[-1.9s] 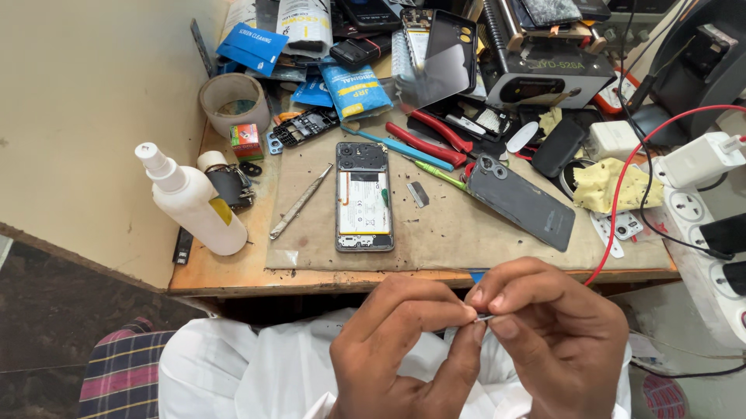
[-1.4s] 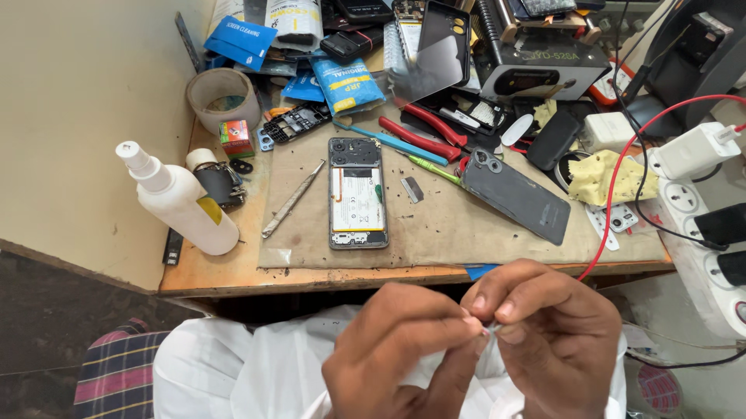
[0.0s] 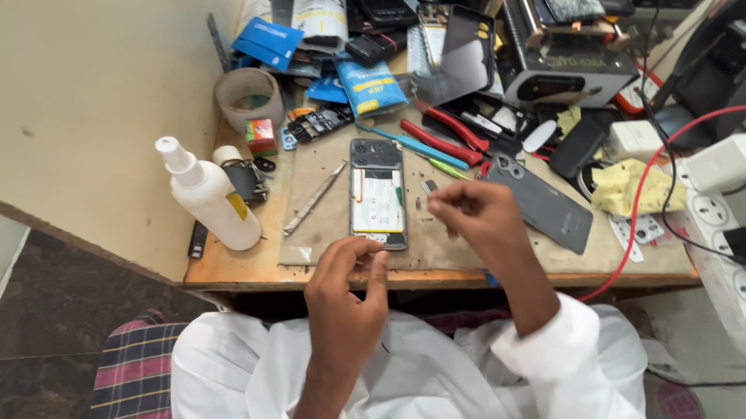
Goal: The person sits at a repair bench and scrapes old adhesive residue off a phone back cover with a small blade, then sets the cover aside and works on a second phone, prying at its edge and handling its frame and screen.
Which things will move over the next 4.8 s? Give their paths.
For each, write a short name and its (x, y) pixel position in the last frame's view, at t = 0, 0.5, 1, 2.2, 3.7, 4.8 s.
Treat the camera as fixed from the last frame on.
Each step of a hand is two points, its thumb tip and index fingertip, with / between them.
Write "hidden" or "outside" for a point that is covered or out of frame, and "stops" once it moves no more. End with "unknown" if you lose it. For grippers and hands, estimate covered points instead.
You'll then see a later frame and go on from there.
smartphone without back cover: (378, 194) (361, 182) (400, 169) (354, 226) (384, 258) (362, 312)
small grey razor blade: (429, 187) hidden hidden (415, 185) (494, 227) (367, 319)
tiny silvery metal piece: (429, 199) hidden hidden (378, 165) stops
left hand: (385, 255)/(378, 246) (367, 226)/(345, 210) (372, 224)/(359, 195) (344, 218)/(335, 192) (301, 250)/(365, 201) (356, 338)/(347, 221)
right hand: (432, 208)/(433, 202) (401, 168)/(409, 161) (405, 212)/(412, 195) (426, 189)/(425, 179) (478, 234)/(493, 205) (401, 318)/(409, 289)

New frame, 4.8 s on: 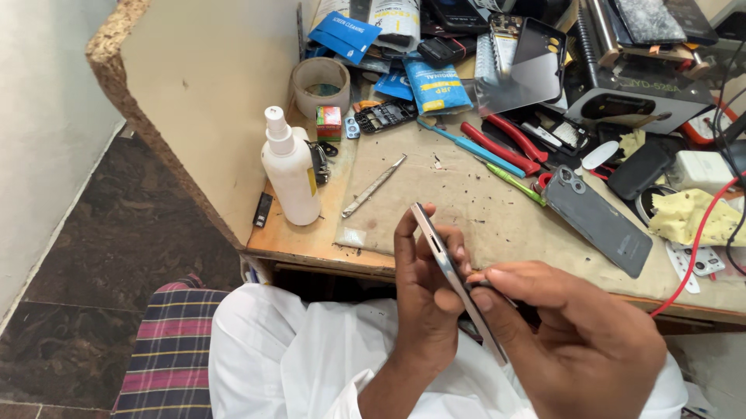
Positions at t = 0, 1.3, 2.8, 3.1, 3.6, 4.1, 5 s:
smartphone without back cover: (457, 283) (483, 287) (493, 300) (483, 291) (482, 284) (533, 286) (522, 255)
small grey razor blade: (478, 284) (529, 302) (542, 322) (529, 313) (516, 296) (636, 305) (578, 265)
left hand: (449, 306)/(427, 206) (491, 312)/(440, 220) (499, 322)/(449, 225) (495, 310)/(443, 223) (484, 289)/(447, 219) (542, 334)/(505, 227) (548, 291)/(505, 218)
right hand: (485, 297)/(498, 270) (519, 299)/(543, 289) (544, 326)/(565, 315) (531, 324)/(553, 316) (516, 310)/(535, 302) (639, 320)/(647, 295) (591, 281)/(594, 256)

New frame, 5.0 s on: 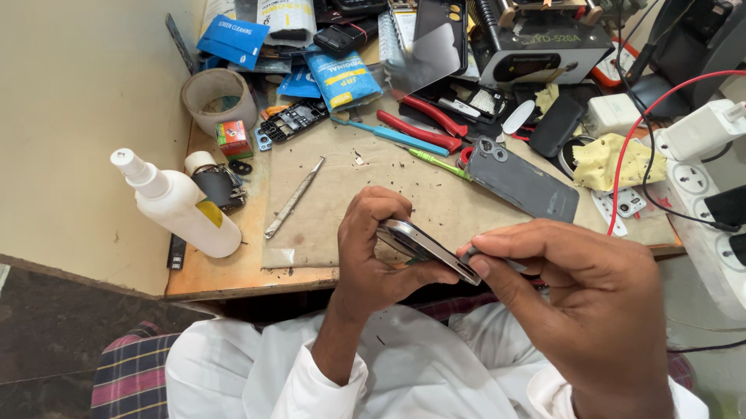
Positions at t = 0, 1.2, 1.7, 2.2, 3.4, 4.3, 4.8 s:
smartphone without back cover: (427, 251) (414, 233) (419, 245) (430, 250) (443, 245) (457, 256) (453, 269)
small grey razor blade: (471, 255) hidden (470, 253) (477, 260) hidden (486, 249) (472, 267)
left hand: (457, 283)/(404, 217) (438, 257)/(398, 203) (446, 274)/(401, 217) (456, 282)/(413, 218) (473, 278)/(430, 218) (476, 286)/(441, 225) (470, 298)/(440, 240)
right hand: (486, 268)/(483, 244) (474, 291)/(465, 276) (485, 265)/(480, 247) (500, 270)/(495, 256) (495, 268)/(500, 252) (505, 259)/(498, 237) (493, 281)/(483, 261)

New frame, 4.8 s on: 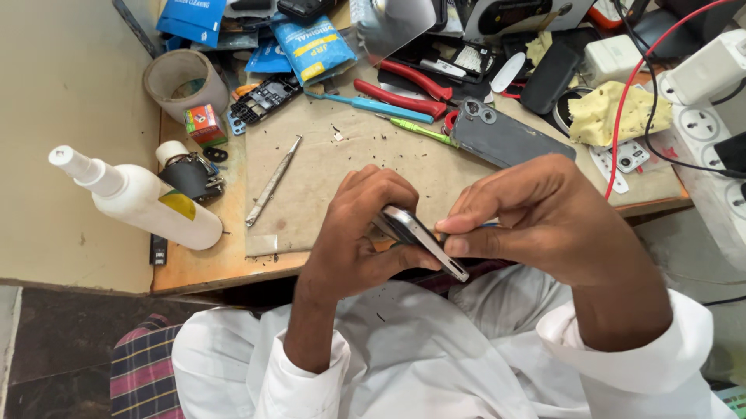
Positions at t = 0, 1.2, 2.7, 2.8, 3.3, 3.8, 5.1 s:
smartphone without back cover: (423, 242) (423, 219) (426, 205) (429, 205) (432, 198) (429, 199) (390, 157)
small grey razor blade: (444, 239) (465, 238) (477, 212) (476, 214) (483, 215) (475, 221) (435, 182)
left hand: (442, 271)/(408, 213) (437, 244)/(412, 188) (451, 232)/(412, 180) (451, 234)/(412, 182) (451, 222)/(414, 171) (445, 226)/(419, 173) (399, 181)/(387, 149)
right hand: (466, 251)/(455, 231) (485, 250)/(472, 231) (483, 225)/(475, 203) (480, 226)/(478, 204) (496, 232)/(498, 217) (504, 230)/(496, 212) (444, 190)/(447, 176)

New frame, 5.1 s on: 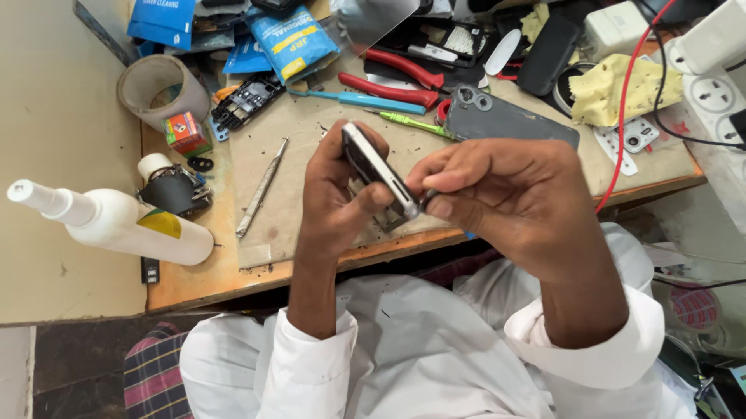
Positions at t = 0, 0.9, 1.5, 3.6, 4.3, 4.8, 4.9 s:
smartphone without back cover: (378, 170) (375, 152) (382, 148) (350, 122) (358, 143) (343, 130) (343, 134)
small grey razor blade: (427, 198) (407, 183) (422, 165) hidden hidden (394, 209) (397, 211)
left hand: (388, 198)/(375, 158) (367, 149)/(370, 104) (378, 138)/(376, 106) (322, 70)/(362, 74) (319, 69)/(356, 93) (284, 73)/(334, 106) (282, 84)/(334, 117)
right hand: (437, 206)/(438, 191) (416, 193)/(419, 174) (424, 173)/(432, 154) (378, 165)/(381, 161) (385, 221)/(388, 217) (393, 219)/(400, 208) (399, 221)/(404, 211)

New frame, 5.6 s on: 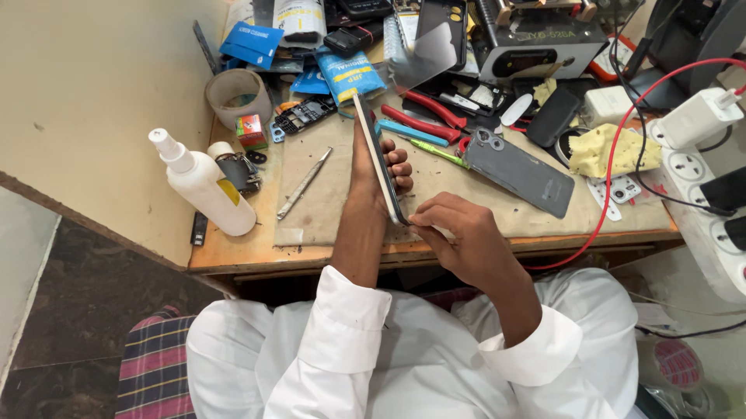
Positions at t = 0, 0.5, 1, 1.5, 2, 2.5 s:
smartphone without back cover: (379, 159) (382, 162) (377, 176) (377, 170) (390, 172) (414, 214)
small grey razor blade: (410, 223) (427, 216) (426, 235) (418, 190) (411, 147) (404, 106)
left hand: (354, 113)/(385, 146) (355, 133)/(388, 155) (356, 145)/(390, 160) (368, 140)/(392, 141) (349, 139)/(381, 120) (407, 165)/(426, 154)
right hand: (416, 231)/(416, 221) (430, 225)/(435, 215) (427, 242)/(430, 232) (429, 229)/(438, 229) (438, 189)/(435, 186) (394, 106)/(399, 102)

